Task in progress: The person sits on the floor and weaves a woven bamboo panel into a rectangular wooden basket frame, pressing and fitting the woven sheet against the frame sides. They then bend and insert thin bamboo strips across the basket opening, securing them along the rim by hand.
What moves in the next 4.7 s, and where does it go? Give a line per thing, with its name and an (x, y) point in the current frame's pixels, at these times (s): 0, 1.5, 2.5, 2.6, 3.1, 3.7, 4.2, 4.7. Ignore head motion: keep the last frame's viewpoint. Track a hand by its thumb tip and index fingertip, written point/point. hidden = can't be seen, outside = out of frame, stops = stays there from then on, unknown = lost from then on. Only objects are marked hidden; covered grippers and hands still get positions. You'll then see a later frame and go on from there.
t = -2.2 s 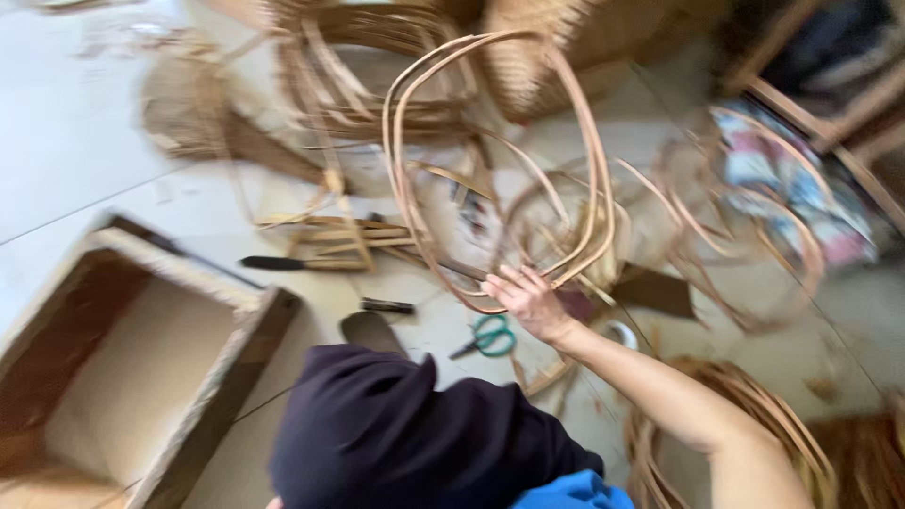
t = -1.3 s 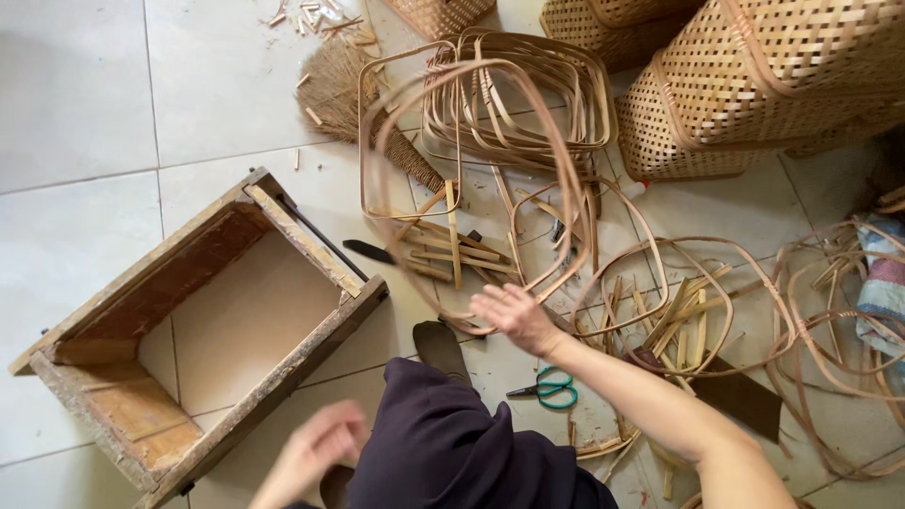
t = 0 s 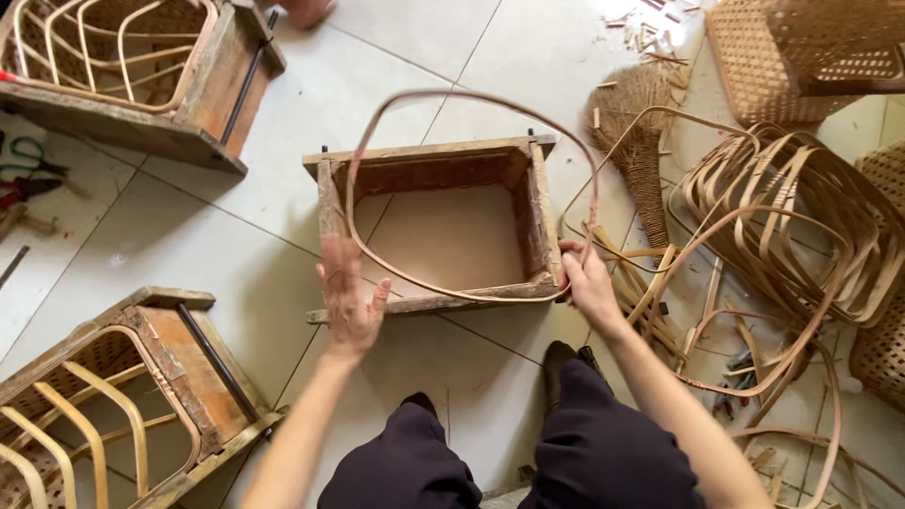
bamboo rim hoop: (474, 197) (415, 127) (446, 199) (448, 199) (442, 205) (440, 211) (440, 218) (439, 222)
left hand: (393, 279)/(360, 242) (381, 304)/(353, 255) (385, 321)/(367, 289) (382, 324)/(366, 295) (382, 322)/(365, 297) (380, 325)/(365, 300) (389, 334)/(370, 309) (388, 337)/(368, 314)
right hand: (564, 254)/(559, 243) (489, 147)/(483, 139) (469, 289)/(452, 279) (466, 286)/(447, 278) (532, 247)/(552, 199) (538, 259)/(545, 210) (521, 291)/(528, 287) (541, 308)/(539, 279)

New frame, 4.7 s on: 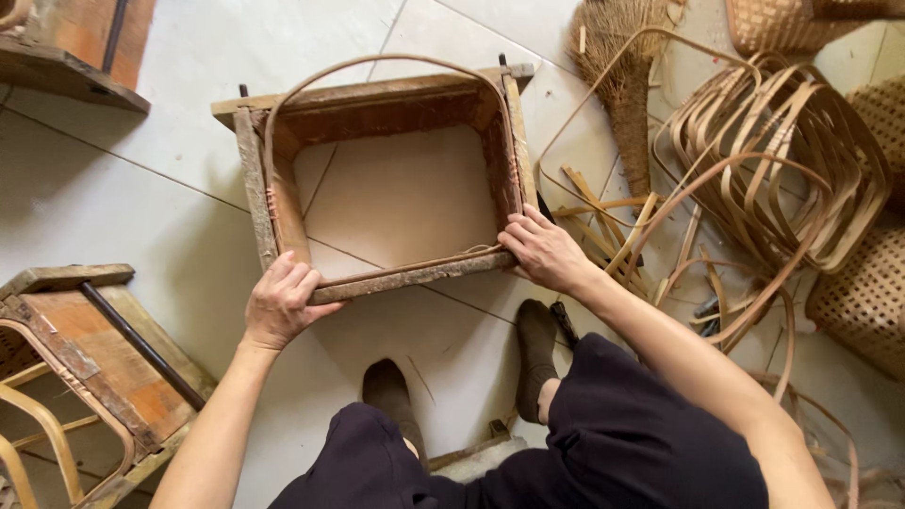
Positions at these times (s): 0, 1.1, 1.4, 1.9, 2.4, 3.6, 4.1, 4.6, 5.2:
bamboo rim hoop: (390, 173) (420, 245) (416, 248) (415, 249) (421, 260) (412, 267) (418, 266) (410, 266) (412, 275)
rectangular wooden basket mold: (385, 188) (408, 256) (408, 259) (411, 259) (419, 263) (406, 269) (407, 267) (403, 267) (405, 275)
left hand: (339, 305)/(313, 281) (379, 373)/(354, 354) (372, 380)/(356, 356) (378, 381)/(354, 359) (305, 232)/(280, 214) (419, 208)/(406, 203) (424, 200)/(410, 193) (417, 200)/(404, 192) (409, 213)/(397, 207)
right hand: (507, 269)/(505, 238) (544, 319)/(548, 316) (545, 332)/(539, 314) (397, 153)/(370, 135) (415, 201)/(390, 193) (540, 193)/(531, 137) (599, 279)/(579, 243) (547, 334)/(533, 308) (541, 208)/(532, 155)

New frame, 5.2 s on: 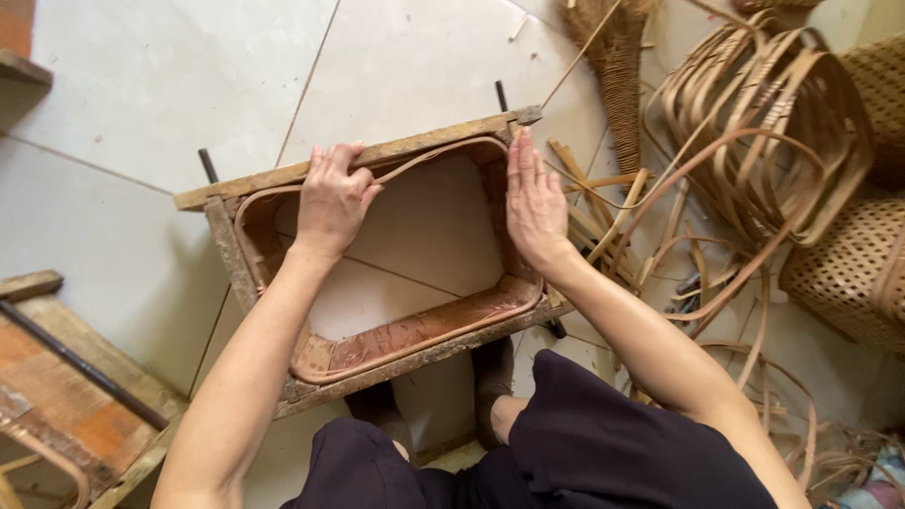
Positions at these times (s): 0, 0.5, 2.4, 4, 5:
bamboo rim hoop: (386, 259) (393, 254) (376, 235) stops
bamboo rim hoop: (721, 226) (721, 226) (721, 226) (712, 236) (477, 216)
rectangular wooden basket mold: (379, 259) (386, 252) (377, 231) stops
left hand: (379, 189)/(366, 183) (378, 188)/(363, 184) (210, 247)/(170, 218) (178, 290)/(158, 277) (336, 242)/(365, 209)
right hand: (525, 181)/(516, 123) (507, 144)/(491, 117) (500, 211)/(488, 203) (645, 227)/(655, 215) (528, 344)/(519, 318)

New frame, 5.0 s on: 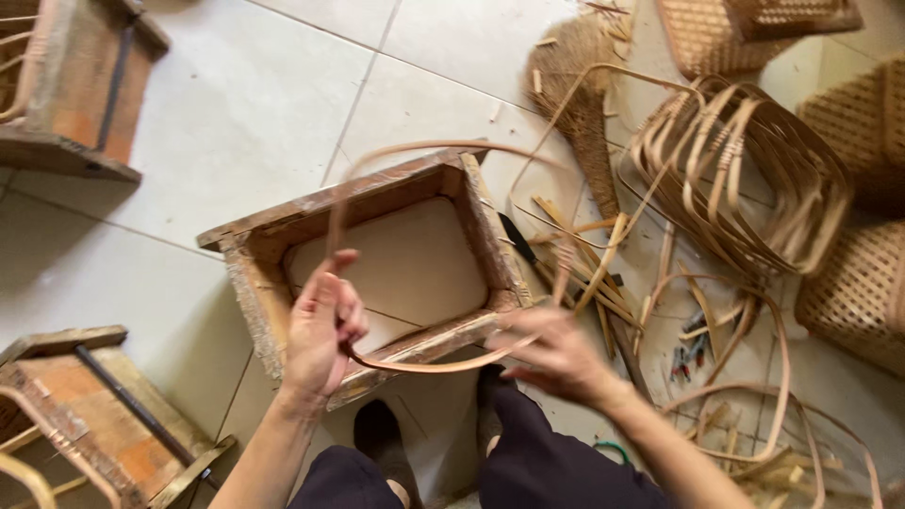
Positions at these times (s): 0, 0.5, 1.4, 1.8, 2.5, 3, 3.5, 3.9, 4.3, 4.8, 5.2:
bamboo rim hoop: (452, 257) (425, 182) (371, 236) (372, 240) (373, 254) (374, 255) (367, 270) (376, 290) (379, 290) (364, 296) (368, 297)
rectangular wooden basket mold: (371, 271) (371, 271) (371, 271) (371, 271) (369, 275) (370, 276) (367, 273) (375, 296) (375, 300) (382, 304) (382, 304)
left hand: (335, 283)/(361, 257) (205, 280)/(184, 243) (340, 398)/(324, 360) (339, 400)/(325, 364) (340, 401)/(325, 368) (344, 398)/(325, 369) (350, 390)/(330, 366) (347, 413)/(336, 392) (354, 436)/(337, 401) (271, 321)/(248, 320) (273, 281)/(246, 284)
right hand: (509, 371)/(497, 344) (551, 289)/(537, 273) (404, 344)/(389, 339) (417, 341)/(398, 337) (513, 288)/(510, 245) (522, 316)/(507, 293) (503, 325)/(513, 299) (509, 359)/(523, 329) (547, 312)/(517, 271) (368, 206)/(340, 203) (385, 234)/(365, 231)

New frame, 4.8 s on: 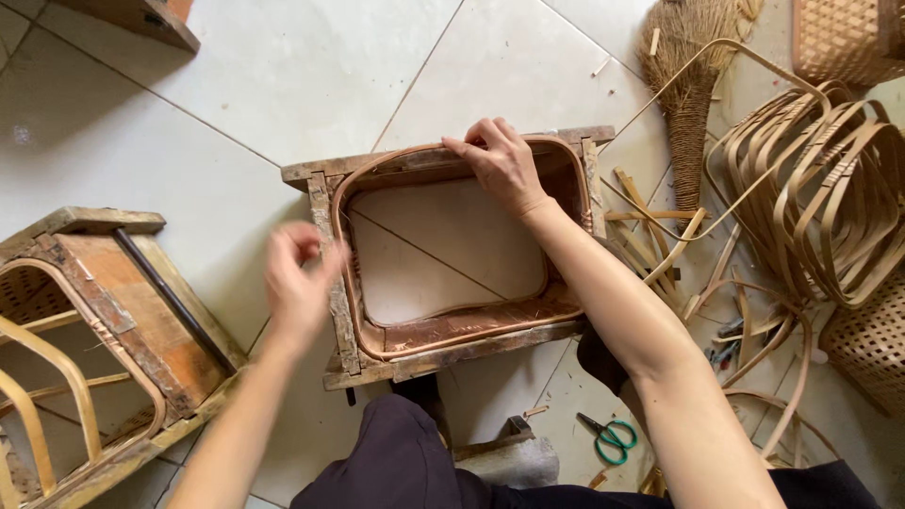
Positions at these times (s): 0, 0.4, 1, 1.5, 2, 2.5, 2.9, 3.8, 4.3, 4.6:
left hand: (340, 250)/(315, 243) (342, 205)/(312, 203) (353, 188)/(342, 155) (456, 173)/(456, 168) (466, 200)/(451, 190) (474, 177)/(463, 160) (468, 174)/(458, 140) (496, 178)/(457, 151) (467, 375)/(471, 339) (478, 360)/(475, 323)
right hand: (464, 146)/(438, 135) (471, 180)/(453, 173) (467, 180)/(451, 173) (479, 183)/(473, 154) (577, 168)/(569, 114) (703, 271)/(688, 238) (585, 333)/(577, 314) (462, 351)/(455, 336) (510, 363)/(485, 334) (472, 193)/(469, 151)

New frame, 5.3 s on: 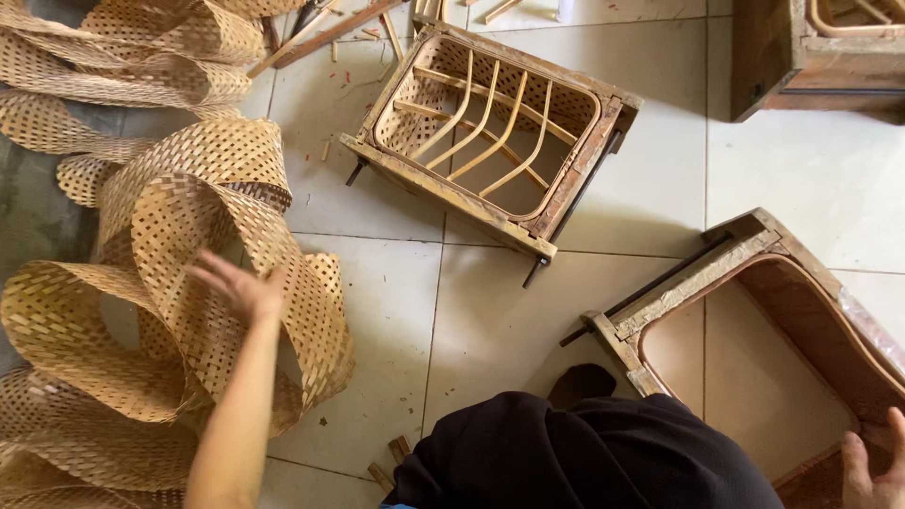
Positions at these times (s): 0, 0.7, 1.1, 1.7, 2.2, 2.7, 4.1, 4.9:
woven bamboo panel loop: (233, 290) (467, 93) (835, 436) (831, 446) (835, 448) (845, 447) (865, 497) (757, 449)
left hand: (283, 258)/(200, 253) (562, 270)/(570, 272) (728, 456)/(759, 470) (798, 403)/(888, 384) (814, 407)/(876, 396) (824, 398)/(874, 392) (777, 382)/(775, 328) (711, 342)/(694, 303)
right hand: (846, 422)/(895, 412) outside outside (877, 438)/(850, 420) (843, 469)/(855, 432) (858, 454)/(857, 423) outside/(861, 489) (751, 454)/(752, 454)

